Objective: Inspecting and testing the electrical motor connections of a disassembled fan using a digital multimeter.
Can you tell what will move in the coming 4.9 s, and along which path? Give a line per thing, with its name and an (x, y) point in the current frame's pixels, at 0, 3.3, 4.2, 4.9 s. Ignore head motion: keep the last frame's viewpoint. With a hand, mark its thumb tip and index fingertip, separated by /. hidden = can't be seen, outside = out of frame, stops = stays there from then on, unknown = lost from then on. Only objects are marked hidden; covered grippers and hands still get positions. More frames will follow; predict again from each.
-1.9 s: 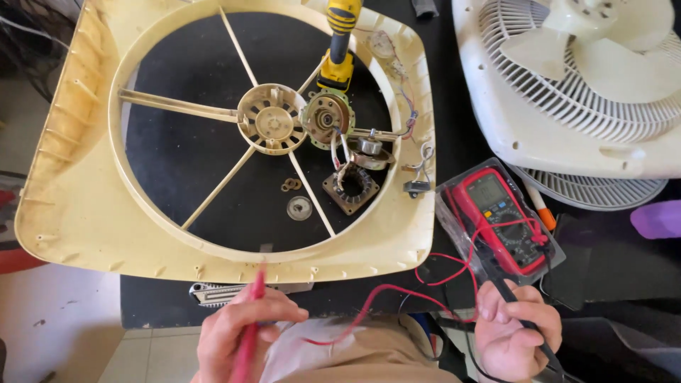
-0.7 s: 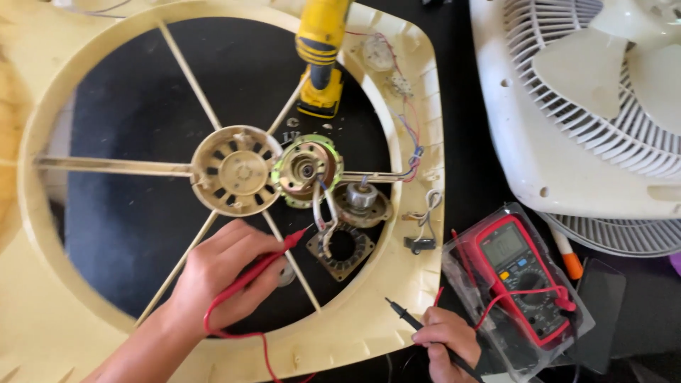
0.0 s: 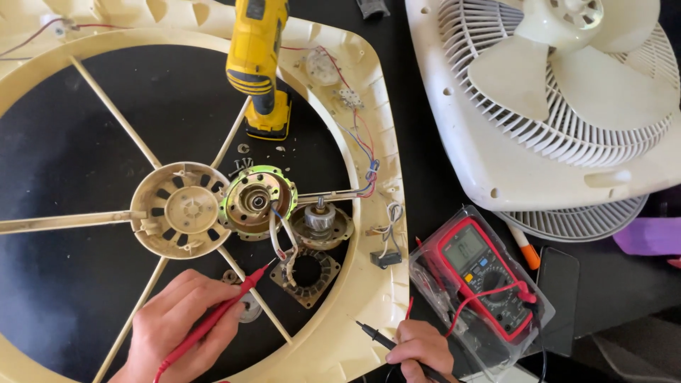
red multimeter probe: (216, 316) (390, 300) (189, 377) (187, 366)
black multimeter probe: (399, 351) (366, 357) hidden hidden
left hand: (243, 307)/(241, 295) (409, 297)/(420, 283) outside outside
right hand: (404, 355)/(386, 356) (390, 374)/(395, 372) (386, 199)/(389, 190) (374, 182)/(368, 170)

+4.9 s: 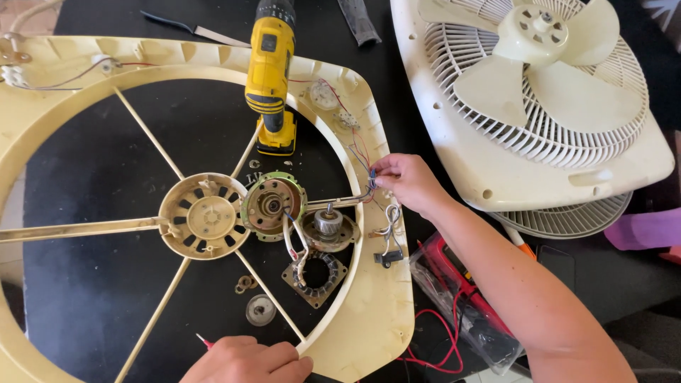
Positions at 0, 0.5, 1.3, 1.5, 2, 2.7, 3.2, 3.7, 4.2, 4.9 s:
red multimeter probe: (212, 347) (221, 342) (242, 340) (265, 349) (267, 347) (270, 345) (257, 312) (252, 295) (246, 293) (247, 293)
black multimeter probe: hidden (341, 381) (332, 369) (347, 376) (433, 309) (420, 232) stops
left hand: (306, 373)/(300, 370) (314, 380)/(309, 367) (333, 366)/(330, 357) (343, 382)/(338, 378) outside/(342, 370) (308, 376)/(287, 335) (290, 336)/(272, 299) (284, 309)/(267, 280) (281, 304)/(264, 287) (280, 301)/(266, 288)
right hand: (377, 182)/(371, 171) (377, 180)/(371, 171) (388, 283)/(378, 298) (364, 363)/(355, 356) (399, 288)/(394, 286) (389, 235)/(388, 228) stops

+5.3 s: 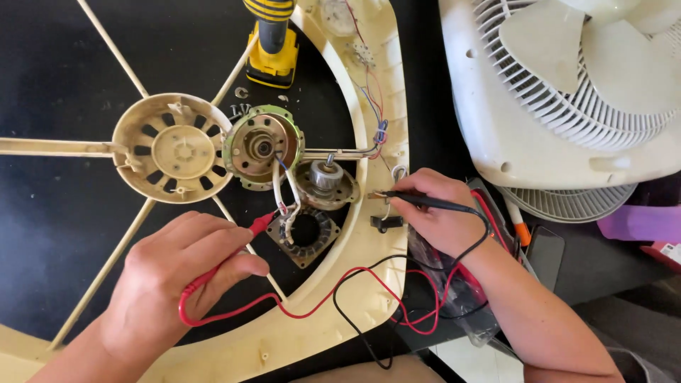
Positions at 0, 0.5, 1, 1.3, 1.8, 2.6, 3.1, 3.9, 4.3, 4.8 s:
red multimeter probe: (234, 249) (234, 249) (227, 272) (216, 314) (186, 354) (229, 285) (230, 279) (228, 275) (222, 270) (221, 258)
black multimeter probe: (431, 202) (431, 202) (465, 206) (473, 219) (470, 229) (464, 249) (472, 235) (542, 184) (447, 58) (425, 51)
left hand: (266, 265)/(250, 242) (263, 265)/(249, 243) (268, 294)/(255, 262) (242, 350)/(222, 318) (222, 369)/(207, 353) (253, 294)/(246, 270) (253, 293)/(249, 269) (252, 283)/(245, 267) (244, 279)/(234, 268) (242, 271)/(231, 261)
right hand: (394, 199)/(395, 194) (393, 199)/(394, 193) (421, 197)/(418, 186) (430, 211)/(427, 198) (427, 225)/(424, 208) (421, 245)/(417, 227) (430, 229)/(425, 213) (490, 184)/(477, 163) (413, 60)/(402, 47) (393, 55)/(383, 52)

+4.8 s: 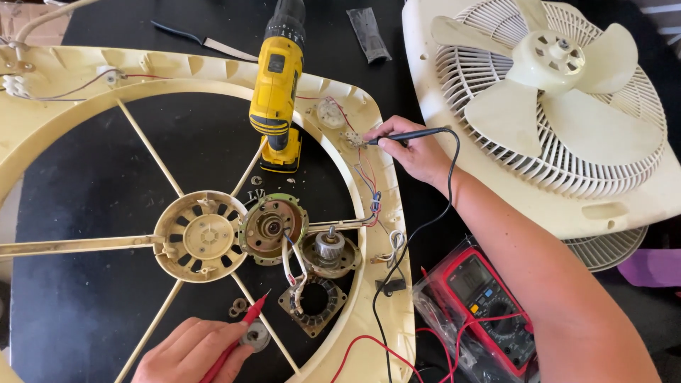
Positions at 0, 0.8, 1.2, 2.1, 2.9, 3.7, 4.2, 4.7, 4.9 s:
red multimeter probe: (238, 332) (233, 335) (244, 334) (245, 331) (246, 330) (250, 329) (258, 320) (253, 325) (247, 328)
left hand: (257, 344)/(247, 335) (253, 330)/(249, 316) (261, 330)/(259, 314) (261, 326)/(261, 315) (264, 327)/(261, 317) (268, 333)/(265, 319) (270, 325)/(264, 324) (268, 324)/(262, 322) (262, 328)/(260, 317)

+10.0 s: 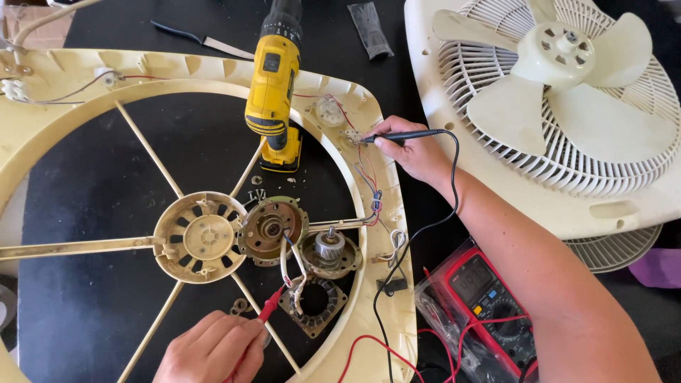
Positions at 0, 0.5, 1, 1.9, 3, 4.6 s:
red multimeter probe: (254, 328) (255, 328) (253, 328) (253, 326) outside outside
black multimeter probe: (402, 135) (400, 134) (402, 134) (400, 135) (402, 134) outside
left hand: (267, 329)/(263, 333) (267, 327)/(264, 331) (267, 326)/(264, 331) (265, 327)/(262, 331) outside outside
right hand: (376, 139)/(369, 137) (375, 138)/(367, 136) (376, 138)/(368, 136) (374, 139)/(367, 137) (377, 139)/(372, 137) outside

